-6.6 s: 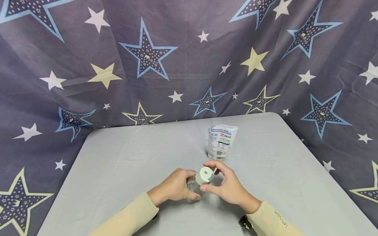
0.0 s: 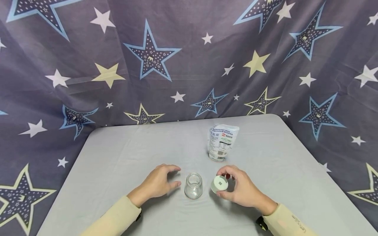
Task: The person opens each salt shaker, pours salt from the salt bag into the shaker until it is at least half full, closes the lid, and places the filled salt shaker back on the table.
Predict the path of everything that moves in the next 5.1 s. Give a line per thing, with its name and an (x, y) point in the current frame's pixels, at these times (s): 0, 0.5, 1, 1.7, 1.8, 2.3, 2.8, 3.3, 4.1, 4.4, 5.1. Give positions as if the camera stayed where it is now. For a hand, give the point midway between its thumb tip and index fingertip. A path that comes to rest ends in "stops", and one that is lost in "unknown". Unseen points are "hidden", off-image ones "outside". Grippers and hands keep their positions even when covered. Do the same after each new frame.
pale green shaker lid: (220, 184) (221, 192) (223, 197) (225, 199) stops
left hand: (176, 175) (175, 173) (174, 173) (174, 172) (174, 172) (175, 169) (177, 165) (180, 160) (186, 148) (189, 142) (199, 133)
right hand: (212, 185) (214, 193) (217, 198) (218, 201) (218, 201) (216, 189) (216, 180) (218, 171) (222, 161) (223, 157) (223, 154)

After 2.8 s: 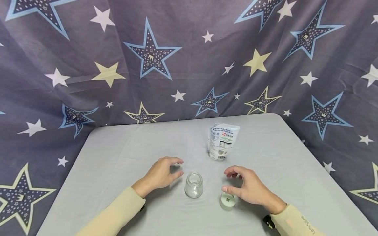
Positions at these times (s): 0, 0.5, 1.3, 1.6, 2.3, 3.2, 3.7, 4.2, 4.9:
left hand: (179, 166) (182, 161) (187, 148) (191, 143) (201, 133) (212, 126) (219, 125) (221, 126) (218, 128)
right hand: (218, 180) (220, 172) (224, 161) (225, 158) (225, 154) (224, 154) (223, 152) (221, 152) (216, 152)

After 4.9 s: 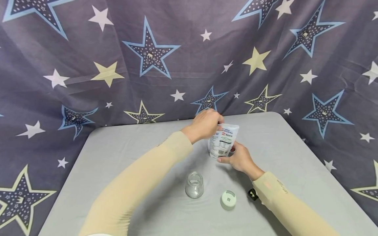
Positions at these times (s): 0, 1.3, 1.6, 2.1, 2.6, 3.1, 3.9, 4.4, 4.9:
white printed salt bag: (223, 141) (223, 142) (222, 142) (220, 144) (221, 148) (222, 151) (222, 154) stops
left hand: (218, 127) (215, 129) (211, 130) (208, 132) (207, 136) (208, 139) (205, 144) (202, 146) (200, 149)
right hand: (216, 152) (218, 152) (219, 152) (219, 155) (221, 159) (221, 162) (224, 165) (225, 167) (227, 168)

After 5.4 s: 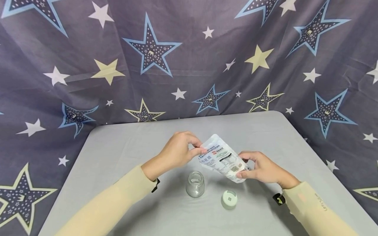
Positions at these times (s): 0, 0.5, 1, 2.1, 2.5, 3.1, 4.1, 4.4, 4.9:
white printed salt bag: (222, 157) (221, 159) (220, 162) (220, 165) (219, 165) (218, 164) stops
left hand: (200, 151) (197, 153) (193, 159) (190, 166) (189, 167) stops
right hand: (230, 169) (230, 170) (231, 171) (231, 171) (231, 170) (231, 167) (229, 162) stops

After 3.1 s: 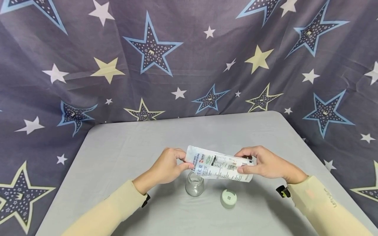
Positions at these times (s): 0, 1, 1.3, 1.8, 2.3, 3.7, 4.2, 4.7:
right hand: (231, 166) (229, 162) (228, 162) (228, 161) (228, 162) (225, 162) stops

